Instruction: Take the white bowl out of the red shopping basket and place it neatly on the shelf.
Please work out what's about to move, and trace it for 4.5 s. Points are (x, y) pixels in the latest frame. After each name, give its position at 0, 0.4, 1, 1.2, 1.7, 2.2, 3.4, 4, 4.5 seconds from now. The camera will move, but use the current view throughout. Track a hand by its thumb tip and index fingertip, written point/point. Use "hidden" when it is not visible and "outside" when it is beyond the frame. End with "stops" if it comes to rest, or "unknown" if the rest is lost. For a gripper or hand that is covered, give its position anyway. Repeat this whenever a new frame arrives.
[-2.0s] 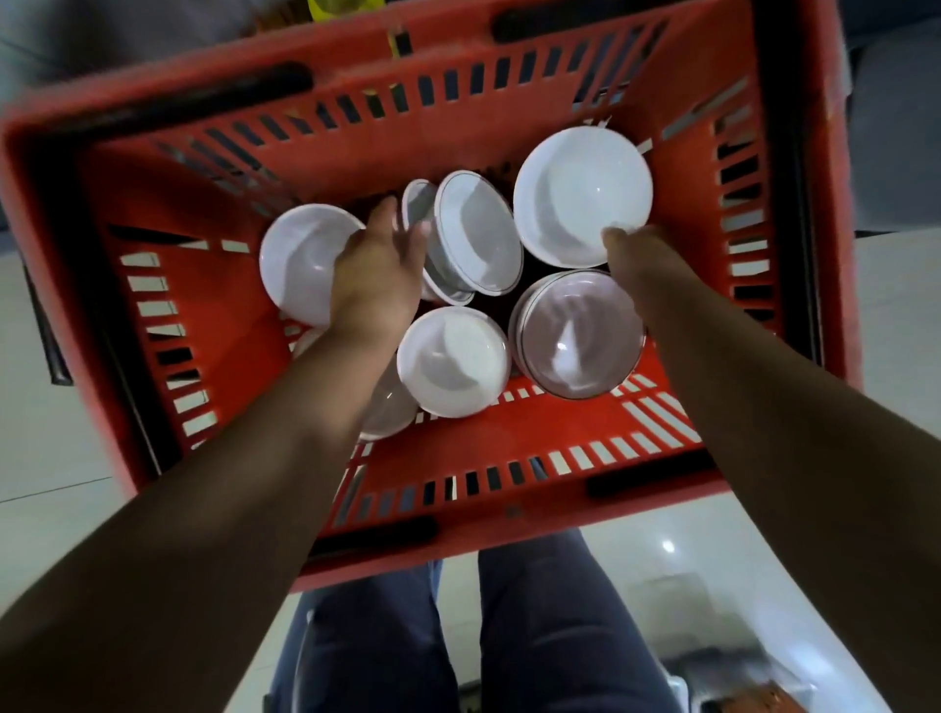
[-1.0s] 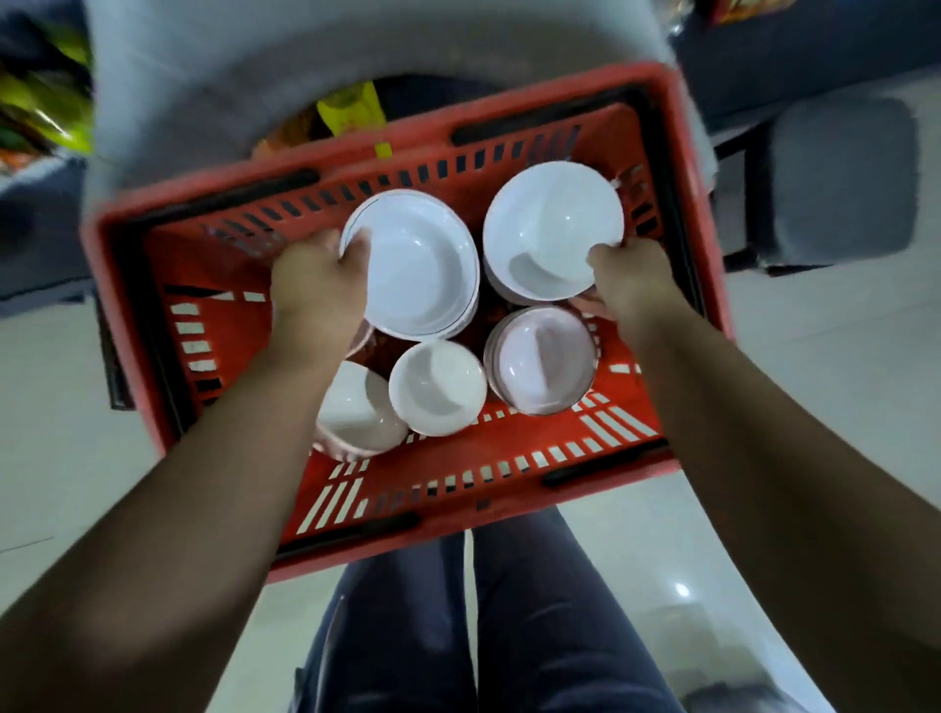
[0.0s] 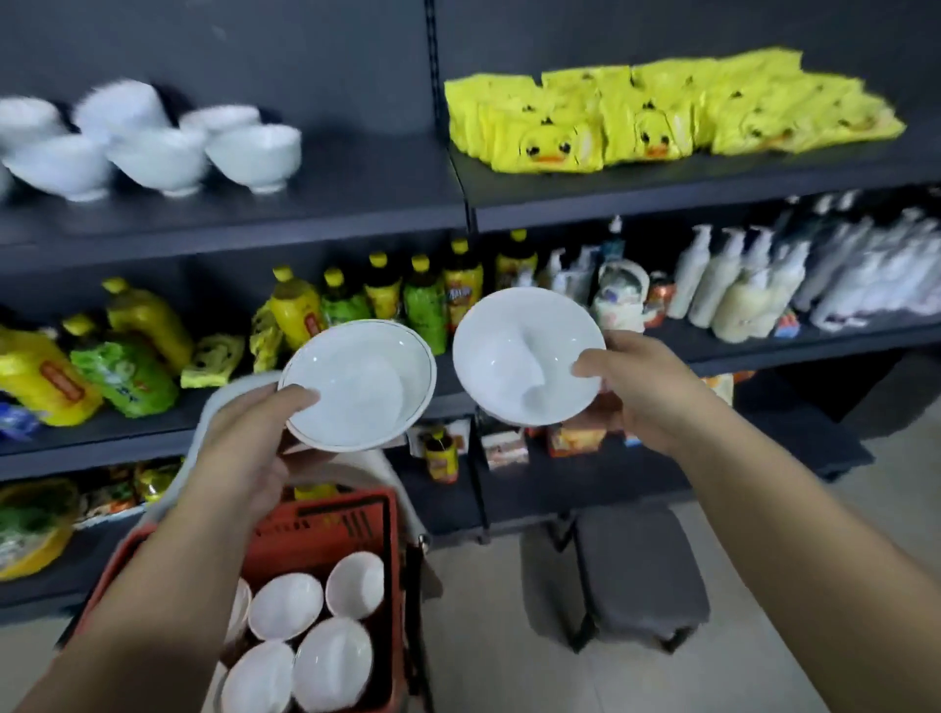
shallow white bowl with dark rim line: (357, 385) (329, 206) (372, 151) (354, 133) (335, 118) (318, 121) hidden hidden hidden
white flared bowl: (528, 356) (470, 184) (432, 127) (418, 117) (407, 120) (396, 113) hidden hidden hidden
left hand: (315, 388)/(309, 389) (292, 226)/(293, 217) (346, 164)/(341, 162) (338, 148)/(331, 146) (315, 130)/(315, 134) (316, 136)/(297, 137) (148, 437)/(165, 427) (302, 628)/(288, 653) (306, 662)/(298, 666)
right hand: (570, 363)/(558, 346) (503, 199)/(495, 186) (446, 132)/(447, 135) (429, 128)/(432, 130) (413, 121)/(419, 133) (389, 122)/(407, 122) (253, 361)/(263, 358) (324, 578)/(331, 565) (319, 562)/(321, 570)

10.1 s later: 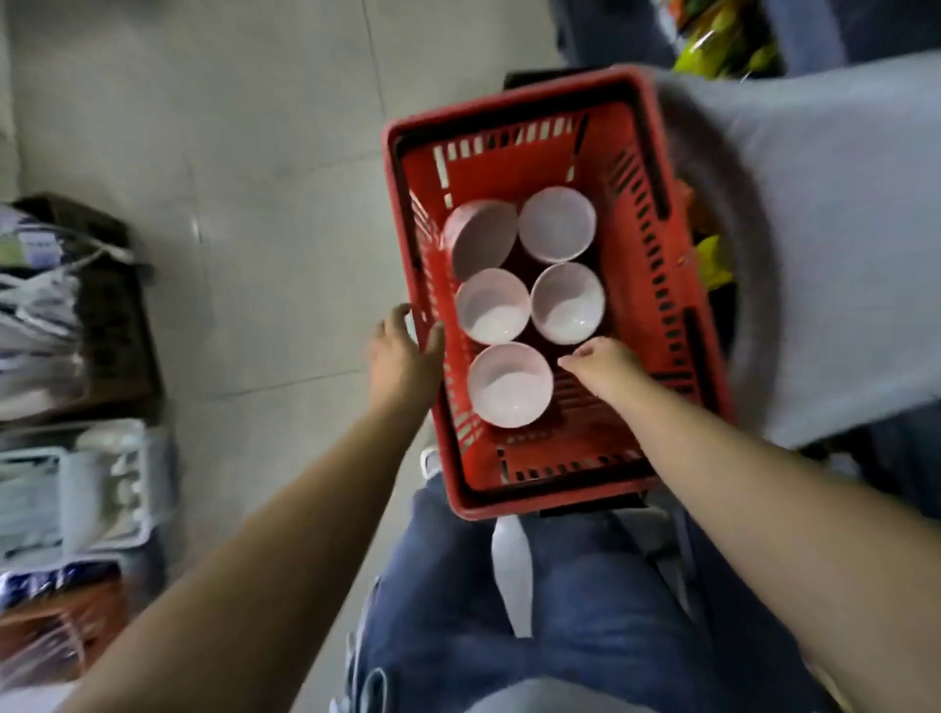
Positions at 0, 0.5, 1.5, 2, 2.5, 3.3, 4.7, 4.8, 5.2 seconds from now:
deep white bowl: (493, 306) (493, 306) (491, 287) (719, 154) hidden hidden hidden hidden hidden
wide white flared bowl: (510, 385) (525, 382) (642, 286) outside hidden hidden hidden hidden hidden
left hand: (436, 317)/(402, 299) (482, 300)/(461, 265) (483, 331)/(486, 322) (616, 202)/(646, 207) unknown
right hand: (558, 358)/(578, 377) (559, 370)/(561, 359) (656, 330)/(648, 297) outside unknown

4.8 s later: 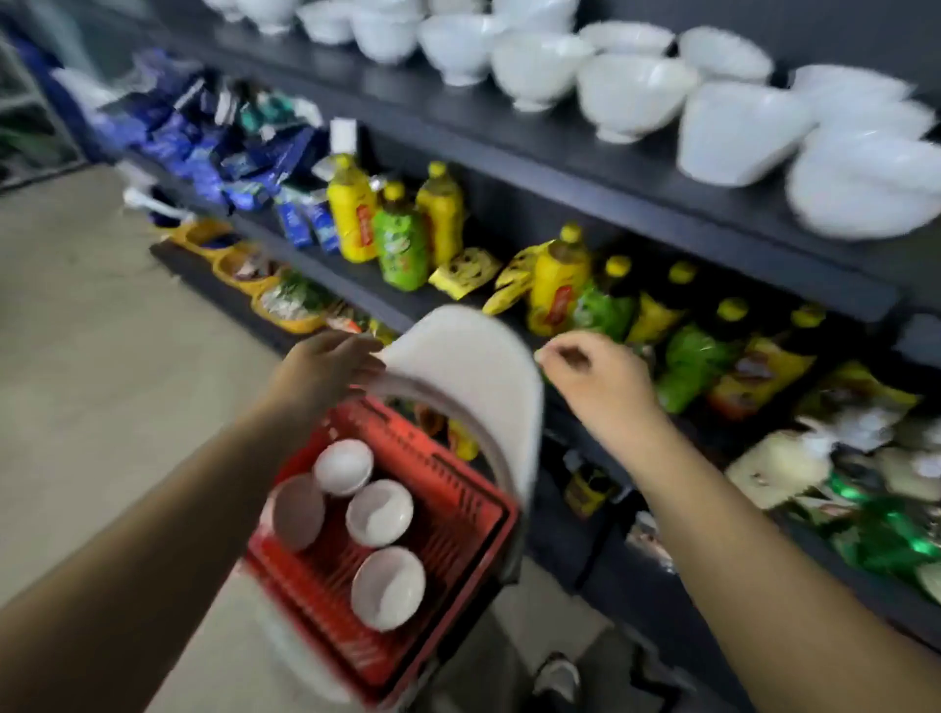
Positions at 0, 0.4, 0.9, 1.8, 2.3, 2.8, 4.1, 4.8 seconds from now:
large cream bowl: (294, 512) (294, 512) (300, 513) (257, 441) outside outside outside outside
white flared bowl: (388, 588) (388, 588) (395, 591) (359, 496) (145, 210) (111, 40) (335, 32) (303, 13)
left hand: (368, 337)/(385, 348) (270, 499)/(276, 515) (297, 491)/(278, 497) (216, 459)/(250, 425) outside outside outside (217, 72)/(214, 69)
right hand: (536, 348)/(532, 347) (401, 522)/(413, 533) (404, 553)/(426, 561) (373, 524)/(374, 515) (178, 238)/(168, 226) (117, 63)/(132, 33) (335, 19)/(353, 40) (274, 157)/(254, 147)

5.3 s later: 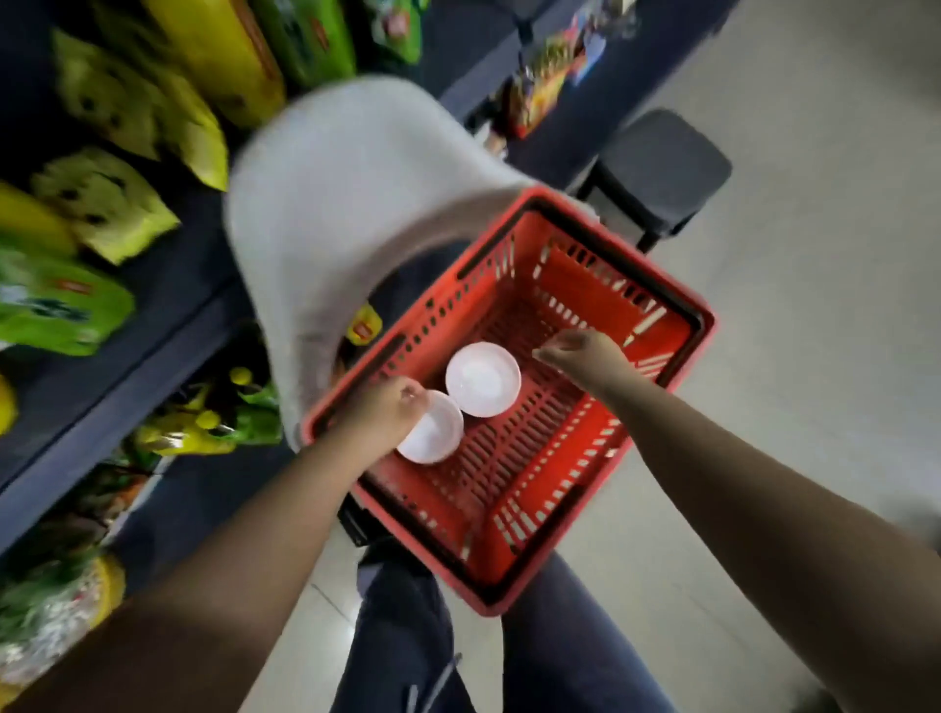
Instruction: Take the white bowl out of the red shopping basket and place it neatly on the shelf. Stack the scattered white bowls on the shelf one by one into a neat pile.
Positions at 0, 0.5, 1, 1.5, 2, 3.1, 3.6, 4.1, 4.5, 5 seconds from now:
deep white bowl: (431, 426) (427, 426) (446, 437) (371, 389) hidden hidden hidden hidden hidden hidden
shallow white bowl with dark rim line: (482, 379) (480, 374) (510, 355) (503, 275) hidden hidden hidden hidden hidden hidden
left hand: (428, 392)/(426, 395) (427, 411)/(390, 422) (416, 421)/(401, 418) (323, 412)/(324, 396) outside unknown
right hand: (533, 349)/(540, 361) (490, 376)/(504, 378) (534, 368)/(536, 366) (541, 283)/(528, 263) unknown

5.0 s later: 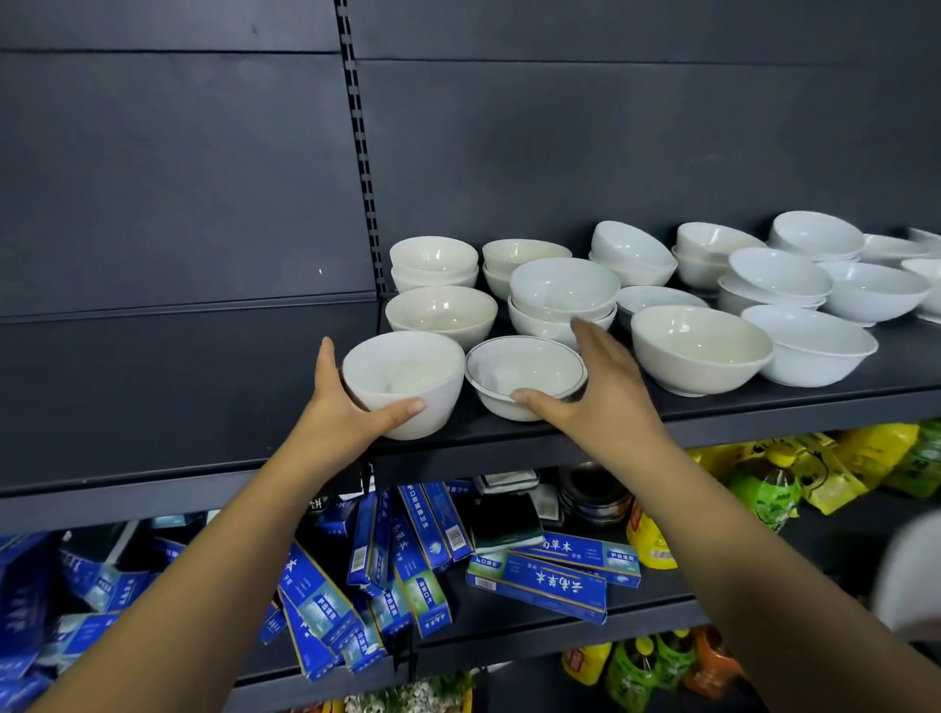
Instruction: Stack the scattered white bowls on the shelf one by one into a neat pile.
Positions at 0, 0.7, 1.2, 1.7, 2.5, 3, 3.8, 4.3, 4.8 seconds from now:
deep white bowl: (403, 384) (420, 300) (923, 312) outside hidden hidden outside outside outside
left hand: (417, 395)/(331, 327) (418, 342)/(403, 263) outside/(886, 269) outside unknown
right hand: (515, 389)/(566, 311) (450, 340)/(464, 284) outside/(913, 269) outside unknown

